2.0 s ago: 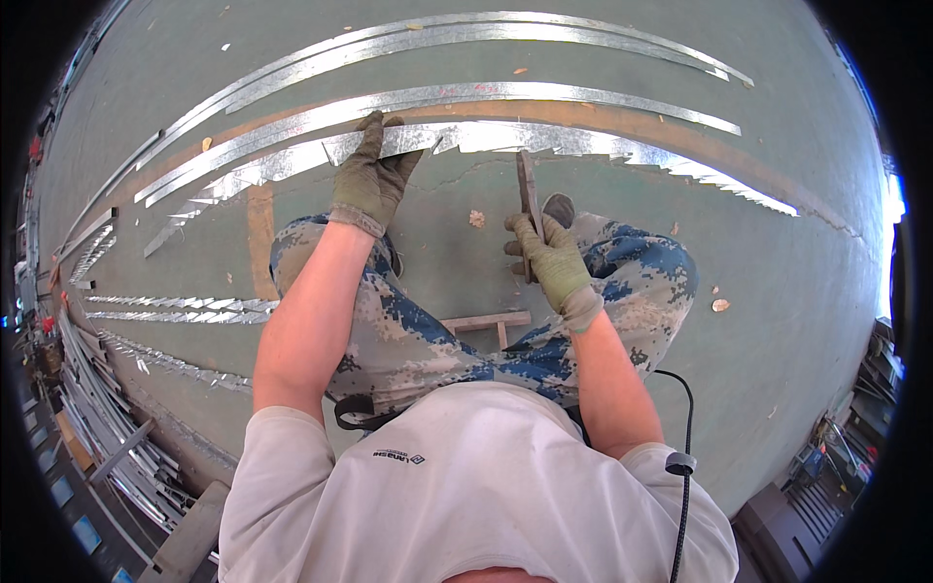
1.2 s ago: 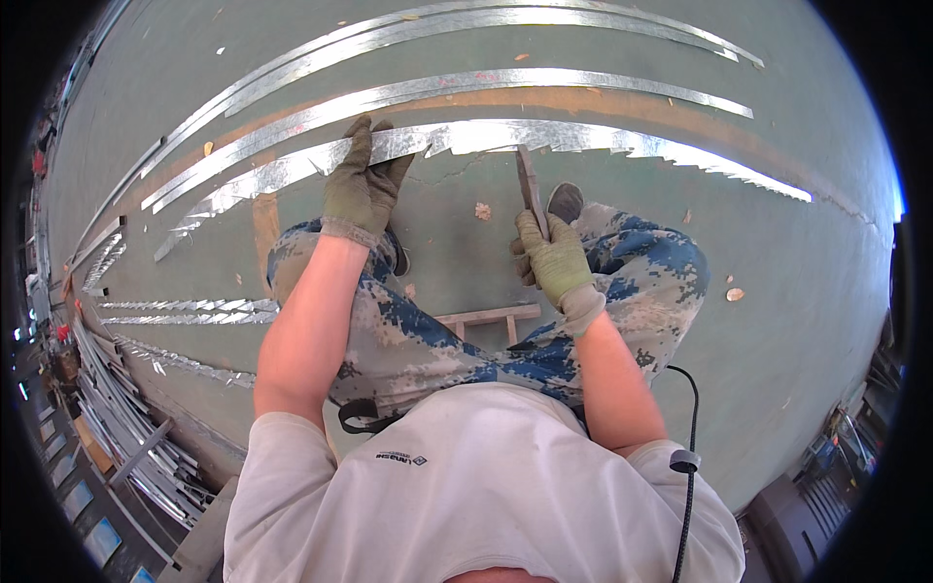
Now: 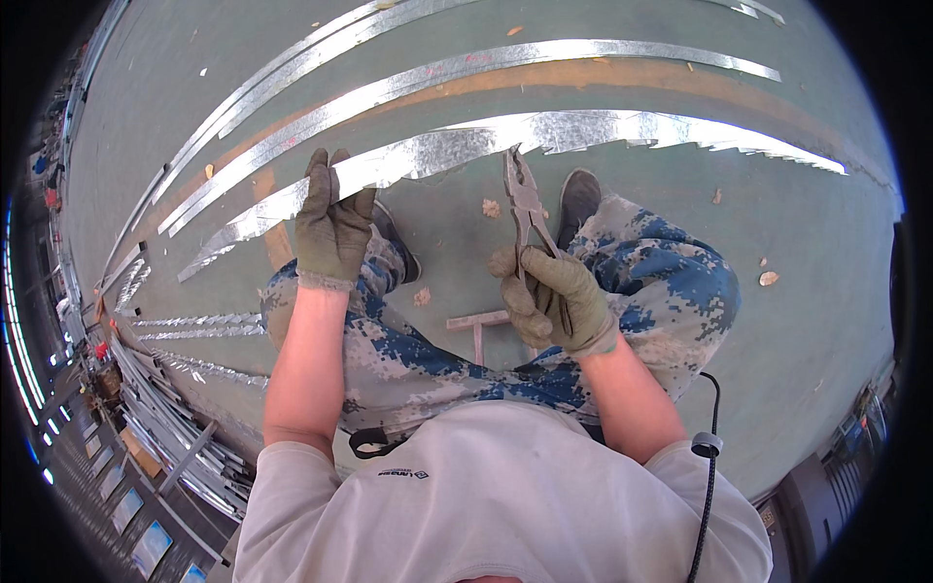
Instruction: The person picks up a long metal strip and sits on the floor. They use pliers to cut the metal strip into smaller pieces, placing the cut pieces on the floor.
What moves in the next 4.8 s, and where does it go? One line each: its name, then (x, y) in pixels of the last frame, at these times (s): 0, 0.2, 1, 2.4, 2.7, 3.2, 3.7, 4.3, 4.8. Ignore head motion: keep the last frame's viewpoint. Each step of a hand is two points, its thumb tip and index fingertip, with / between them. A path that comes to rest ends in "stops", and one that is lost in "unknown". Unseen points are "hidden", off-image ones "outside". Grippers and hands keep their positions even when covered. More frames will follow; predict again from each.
long shiny metal strip with a jagged edge: (474, 137) (470, 135) (459, 130) (332, 172) (401, 151) (428, 150) (405, 145) (391, 145) (403, 142)
metal pliers: (526, 211) (529, 213) (517, 230) (501, 222) (506, 208) (616, 196) (725, 196) (806, 194) (839, 210)
left hand: (315, 175)/(326, 153) (317, 170)/(326, 149) (325, 152)/(335, 138) (357, 160)/(351, 135) (369, 160)/(364, 133) (406, 196)/(419, 166) (317, 180)/(339, 153) (311, 191)/(318, 191) (305, 175)/(323, 159)
right hand: (538, 252)/(500, 267) (541, 251)/(500, 265) (510, 259)/(476, 249) (482, 248)/(482, 226) (487, 237)/(489, 219) (592, 227)/(592, 214) (708, 227)/(701, 207) (789, 222)/(779, 204) (825, 222)/(817, 212)

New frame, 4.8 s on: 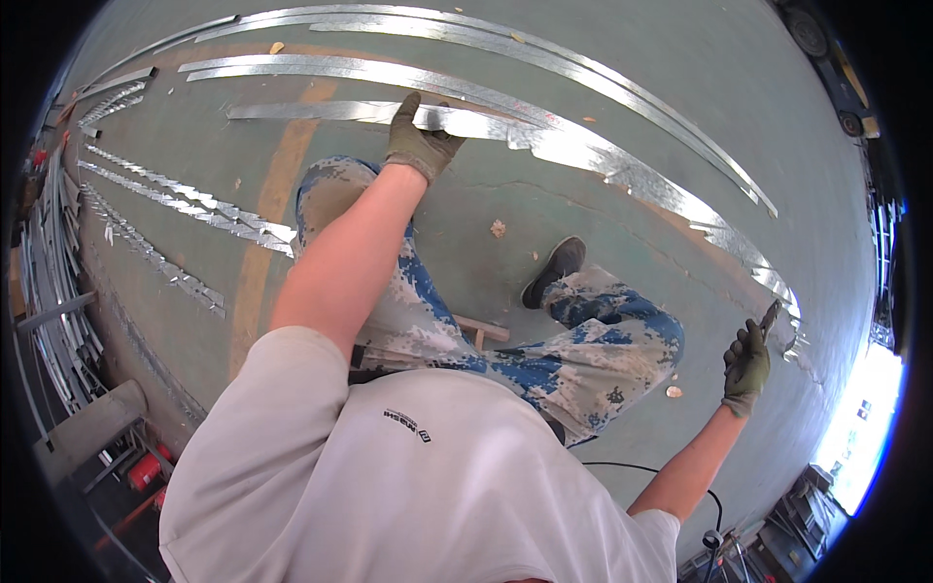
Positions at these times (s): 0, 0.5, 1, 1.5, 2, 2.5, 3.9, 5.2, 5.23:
long shiny metal strip with a jagged edge: (518, 133) (499, 118) (475, 134) (487, 137) (499, 152) (510, 166) (520, 167) (546, 151) (545, 151)
metal pliers: (767, 321) (736, 314) (699, 332) (572, 267) (511, 237) (515, 240) (517, 239) (552, 221) (555, 221)
left hand: (418, 101)/(431, 102) (429, 84)/(436, 77) (458, 94)/(493, 106) (475, 99)/(519, 120) (486, 116)/(526, 134) (502, 132)/(531, 147) (504, 130)/(532, 144) (518, 119)/(543, 126) (521, 120)/(544, 125)
right hand: (754, 325)/(749, 321) (725, 312)/(720, 310) (691, 337)/(685, 335) (558, 277)/(546, 265) (501, 258)/(491, 249) (500, 257)/(492, 246) (505, 254)/(483, 261) (554, 248)/(514, 242) (558, 249)/(520, 242)

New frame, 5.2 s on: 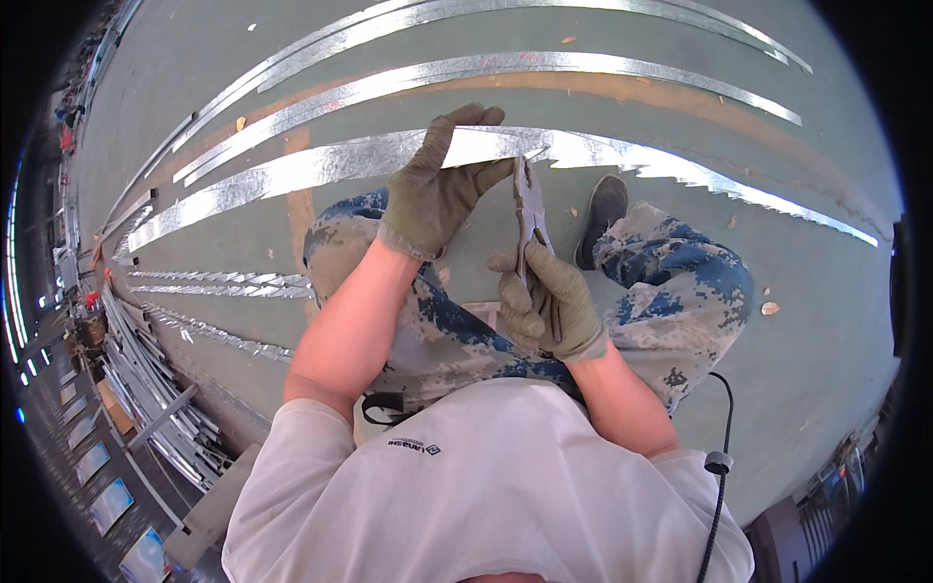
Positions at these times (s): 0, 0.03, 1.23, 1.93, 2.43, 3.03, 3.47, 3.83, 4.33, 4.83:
long shiny metal strip with a jagged edge: (488, 143) (486, 144) (519, 149) (513, 151) (515, 150) (515, 151) (514, 151) (514, 148) (511, 148) (515, 141)
metal pliers: (528, 219) (529, 220) (608, 233) (552, 231) (549, 226) (548, 225) stops
left hand: (440, 123)/(479, 109) (442, 124)/(480, 108) (435, 127)/(454, 105) (434, 126)/(454, 109) (432, 127)/(450, 109) (429, 129)/(450, 108) (426, 127)/(444, 108) (423, 127)/(443, 107) stops
right hand: (541, 249)/(491, 262) (546, 248)/(495, 262) (612, 240)/(578, 234) (537, 253)/(528, 250) (534, 243)/(526, 242) (535, 244)/(522, 248) (537, 244)/(525, 249) (534, 246)/(522, 247) (541, 246)/(538, 240) (542, 245)/(519, 254)

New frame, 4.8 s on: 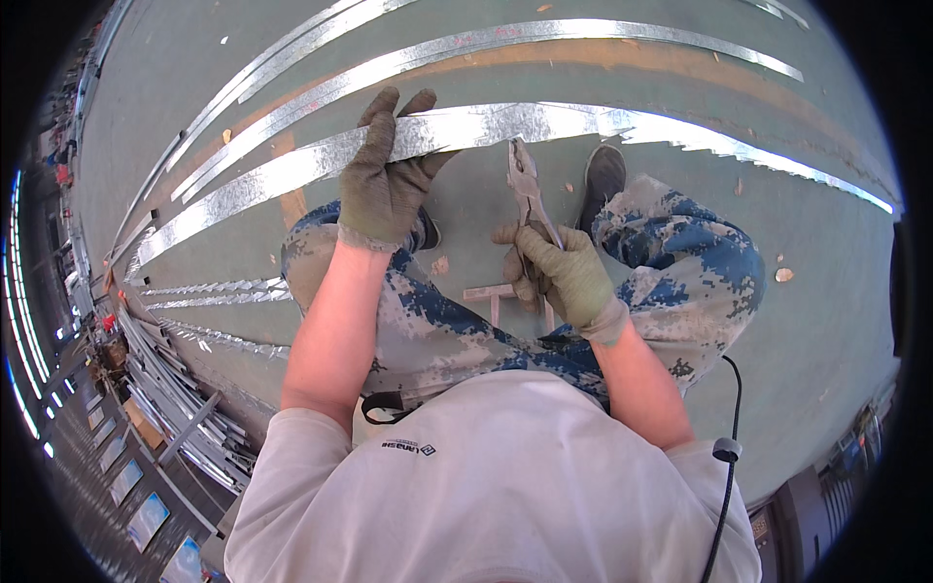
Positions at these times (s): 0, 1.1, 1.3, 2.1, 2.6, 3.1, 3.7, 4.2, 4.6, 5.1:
long shiny metal strip with a jagged edge: (481, 124) (440, 136) (442, 137) (450, 134) (454, 131) (421, 125) (427, 142) stops
metal pliers: (528, 201) (509, 213) (508, 213) (507, 209) (507, 207) (542, 195) (555, 210) (500, 223) (490, 212) (483, 213)
left hand: (377, 121)/(395, 96) (391, 120)/(417, 95) (392, 122)/(417, 97) (385, 122)/(409, 97) (378, 121)/(405, 97) (326, 133)/(354, 89) (334, 128)/(393, 104) stops
right hand: (524, 232)/(502, 242) (498, 241)/(490, 233) (496, 237)/(489, 233) (505, 239)/(477, 247) (521, 243)/(476, 253) (560, 225)/(515, 225) (552, 235)/(518, 230) (491, 252)/(481, 247) (478, 243)/(473, 237) (472, 242)/(461, 241)

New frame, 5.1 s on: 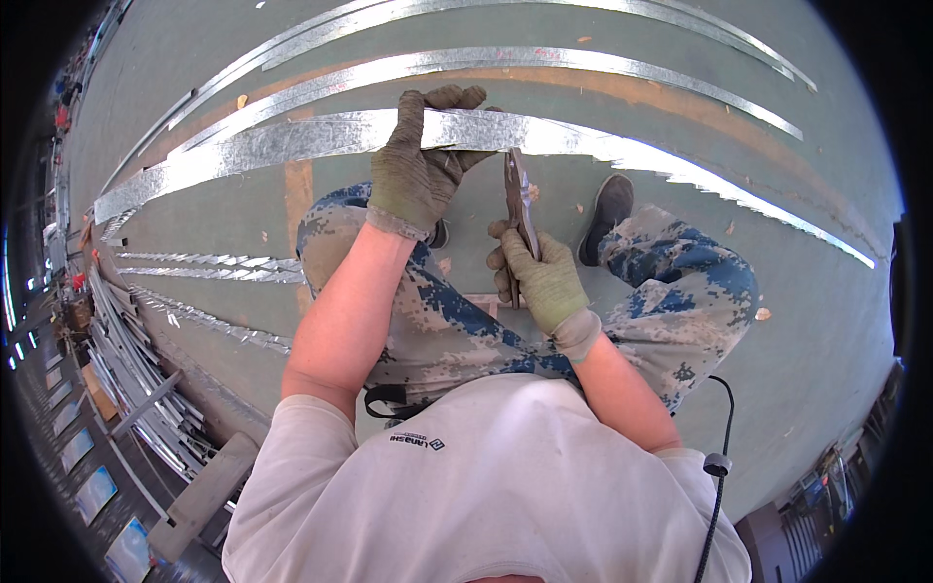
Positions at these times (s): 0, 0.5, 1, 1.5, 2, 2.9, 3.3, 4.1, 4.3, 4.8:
long shiny metal strip with a jagged edge: (484, 131) (492, 125) (489, 127) (490, 128) (496, 129) (505, 133) (516, 126) (514, 122) (503, 121) (505, 130)
metal pliers: (519, 210) (526, 206) (531, 208) (577, 211) (534, 215) (534, 211) (549, 205) (569, 211) (560, 229) (564, 222)
left hand: (409, 97)/(457, 93) (398, 95)/(448, 88) (407, 95)/(457, 88) (424, 93)/(467, 87) (433, 94)/(480, 93) (436, 96)/(479, 95) (425, 93)/(471, 91) (451, 88)/(492, 88) (471, 84)/(507, 88) (475, 88)/(510, 91)
right hand: (507, 235)/(492, 235) (528, 239)/(489, 247) (538, 234)/(493, 240) (583, 236)/(545, 240) (524, 240)/(508, 235) (519, 230)/(502, 231) (553, 235)/(512, 242) (579, 234)/(533, 219) (561, 248)/(518, 239) (549, 238)/(530, 237)

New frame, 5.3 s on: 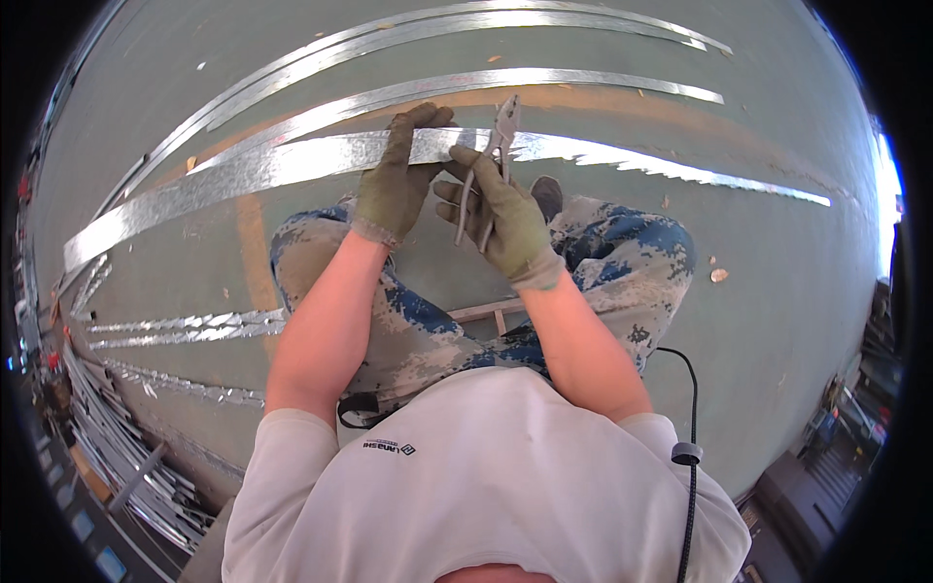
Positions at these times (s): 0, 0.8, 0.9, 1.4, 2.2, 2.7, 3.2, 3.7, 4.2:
long shiny metal strip with a jagged edge: (442, 144) (427, 149) (425, 150) (423, 149) (423, 149) (429, 147) (429, 145) (417, 148) (417, 151)
metal pliers: (493, 153) (562, 146) (558, 149) (502, 216) (499, 211) (498, 211) (502, 207) (473, 225) (475, 216)
left hand: (405, 120)/(430, 108) (365, 128)/(403, 116) (371, 127)/(411, 124) (367, 123)/(405, 121) (366, 124)/(406, 121) (369, 127)/(408, 122) (364, 128)/(403, 122) (366, 124)/(411, 120) (373, 127)/(411, 122)
right hand: (488, 162)/(459, 157) (554, 146)/(533, 143) (548, 152)/(527, 149) (495, 235)/(482, 232) (487, 231)/(479, 228) (486, 231)/(475, 242) (509, 226)/(474, 227) (468, 245)/(455, 243) (466, 234)/(454, 236)

